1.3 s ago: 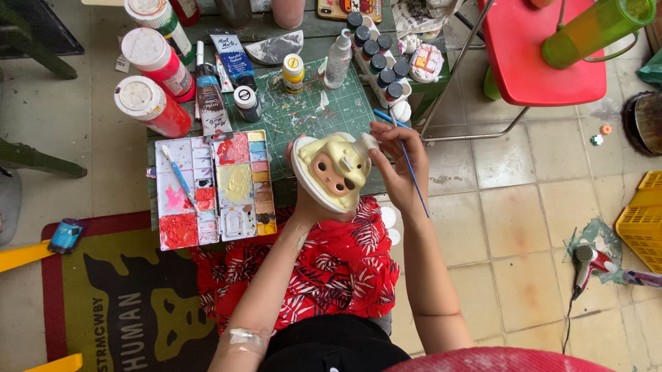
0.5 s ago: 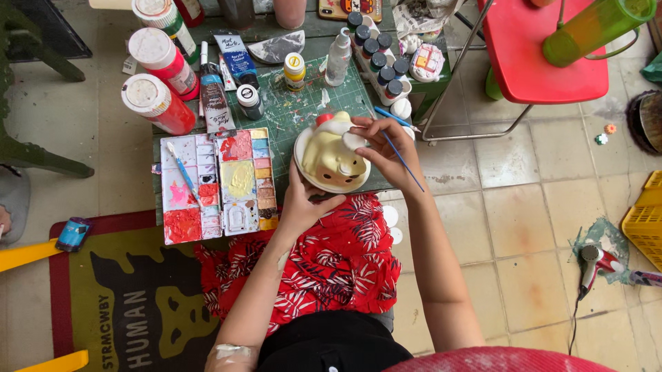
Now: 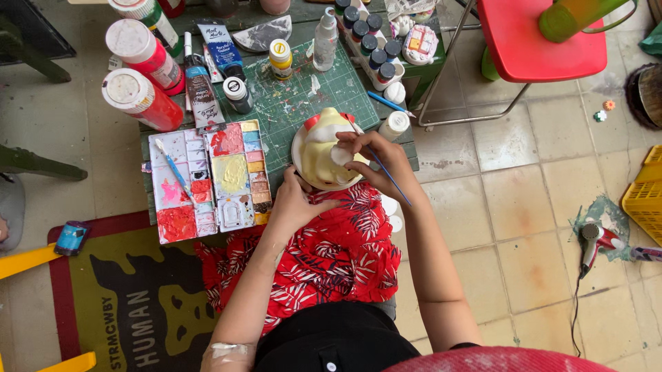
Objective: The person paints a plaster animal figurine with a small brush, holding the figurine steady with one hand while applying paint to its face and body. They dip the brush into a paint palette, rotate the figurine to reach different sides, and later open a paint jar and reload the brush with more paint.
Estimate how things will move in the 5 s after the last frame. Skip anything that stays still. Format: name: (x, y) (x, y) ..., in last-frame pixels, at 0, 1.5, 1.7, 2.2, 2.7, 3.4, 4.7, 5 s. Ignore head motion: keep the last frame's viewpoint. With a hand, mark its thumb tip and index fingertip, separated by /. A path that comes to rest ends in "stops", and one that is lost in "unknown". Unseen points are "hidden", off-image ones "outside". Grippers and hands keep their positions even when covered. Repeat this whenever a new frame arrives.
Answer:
pale yellow plaster figurine: (328, 151) (347, 125) (349, 126) (346, 125) (345, 126) (347, 121) hidden hidden
thin dark blue paintbrush: (385, 170) (414, 175) (416, 177) (413, 178) (412, 177) (414, 173) (406, 178) (405, 177)
left hand: (338, 204)/(301, 171) (358, 146)/(364, 140) stops
right hand: (347, 166)/(356, 152) (387, 164)/(389, 160) (391, 164)/(393, 160) (387, 165)/(388, 161) (386, 163)/(387, 159) (388, 160)/(388, 156) (381, 161)/(383, 156) (381, 160)/(383, 156)

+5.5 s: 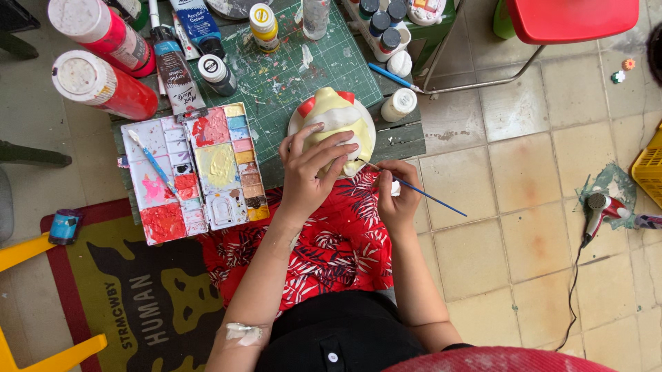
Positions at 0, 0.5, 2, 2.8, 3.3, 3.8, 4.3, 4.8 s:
pale yellow plaster figurine: (333, 130) (331, 132) (335, 139) (334, 140) (334, 146) stops
thin dark blue paintbrush: (414, 188) (410, 186) (417, 189) (430, 197) (414, 202) (414, 201) (414, 199) (421, 198)
left hand: (347, 157)/(355, 150) (345, 159)/(352, 152) (353, 172)/(354, 160) (354, 172)/(352, 159) (352, 177)/(352, 158) stops
right hand: (384, 170)/(385, 165) (382, 170)/(383, 165) (384, 173)/(384, 172) (395, 180)/(396, 177) (380, 185)/(383, 184) (378, 182)/(381, 182) (379, 180)/(382, 180) (387, 183)/(389, 183)

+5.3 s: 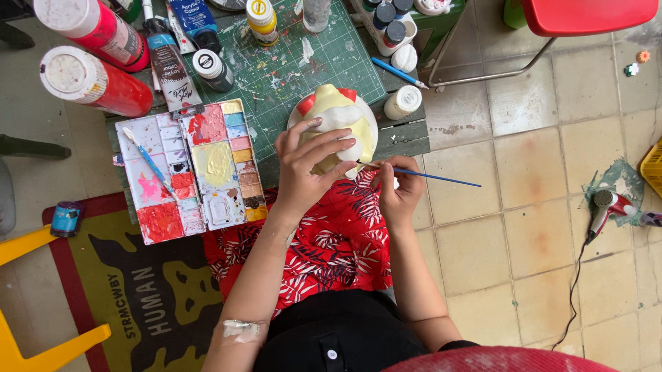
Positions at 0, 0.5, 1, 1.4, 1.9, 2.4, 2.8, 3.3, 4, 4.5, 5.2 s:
pale yellow plaster figurine: (334, 126) (335, 126) (334, 127) (336, 129) (342, 140) (337, 127) (331, 120) stops
thin dark blue paintbrush: (420, 174) (424, 172) (420, 174) (438, 176) (435, 179) (428, 138) (425, 119) (418, 108) (416, 112) stops
left hand: (356, 165)/(352, 143) (356, 166)/(352, 144) (357, 166)/(353, 145) (361, 169)/(354, 147) (351, 151)/(343, 126) (342, 116)/(333, 93) (333, 100)/(326, 77) (332, 96)/(326, 72) unknown
right hand: (385, 164)/(387, 164) (392, 163)/(392, 163) (388, 165)/(389, 164) (411, 166)/(409, 166) (404, 169)/(406, 165) (392, 130)/(391, 128) (382, 114)/(382, 110) (372, 106)/(369, 106) stops

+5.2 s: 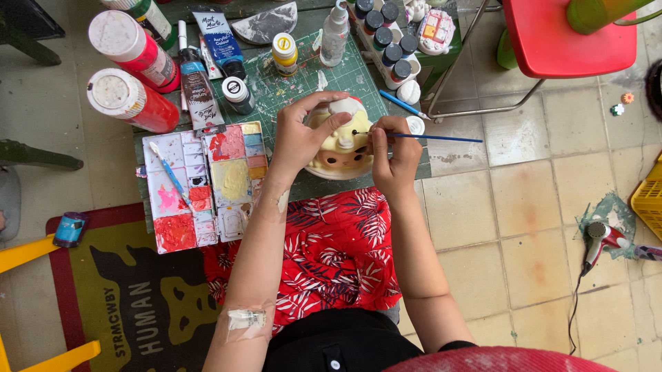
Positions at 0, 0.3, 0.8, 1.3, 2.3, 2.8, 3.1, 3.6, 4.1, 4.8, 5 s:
pale yellow plaster figurine: (342, 138) (342, 139) (341, 136) (325, 130) (322, 111) (330, 120) (326, 129) (323, 131) (323, 132) (334, 127) (335, 125)
thin dark blue paintbrush: (420, 136) (420, 136) (456, 145) (436, 201) outside outside (184, 144) (185, 164) (177, 161) (428, 157) (414, 150)
left hand: (349, 118)/(344, 98) (349, 117)/(344, 96) (343, 114)/(339, 94) (332, 103)/(332, 83) (327, 88)/(326, 66) (337, 91)/(335, 73) (337, 112)/(336, 89) (336, 107)/(334, 85) (337, 107)/(335, 84) stops
right hand: (378, 128)/(376, 130) (379, 128)/(377, 129) (421, 129)/(415, 126) (413, 182)/(408, 181) outside outside (184, 147)/(182, 138) (181, 164)/(187, 157) (175, 162)/(180, 154) (434, 153)/(427, 144) (416, 148)/(413, 145)

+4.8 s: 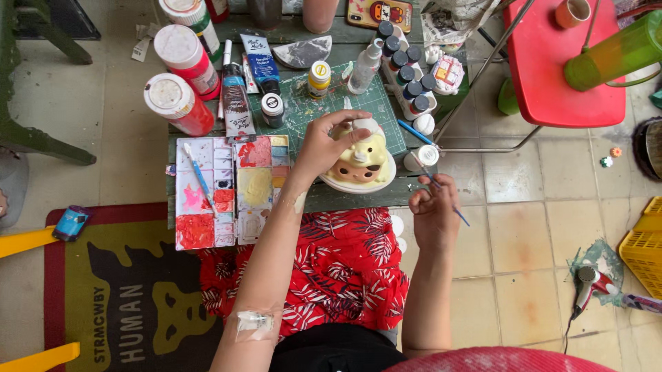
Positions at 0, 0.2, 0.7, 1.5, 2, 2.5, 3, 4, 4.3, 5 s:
thin dark blue paintbrush: (440, 190) (427, 182) (281, 156) (225, 142) (229, 144) (233, 152) (233, 155) (425, 181) (423, 187) (422, 193)
right hand: (445, 187)/(439, 178) (428, 181)/(426, 178) (276, 160)/(274, 155) (215, 152)/(225, 151) (218, 153)/(226, 149) (225, 165)/(228, 158) (223, 160)/(225, 153) (400, 165)/(403, 165) (396, 166)/(403, 160) (394, 170)/(395, 167)

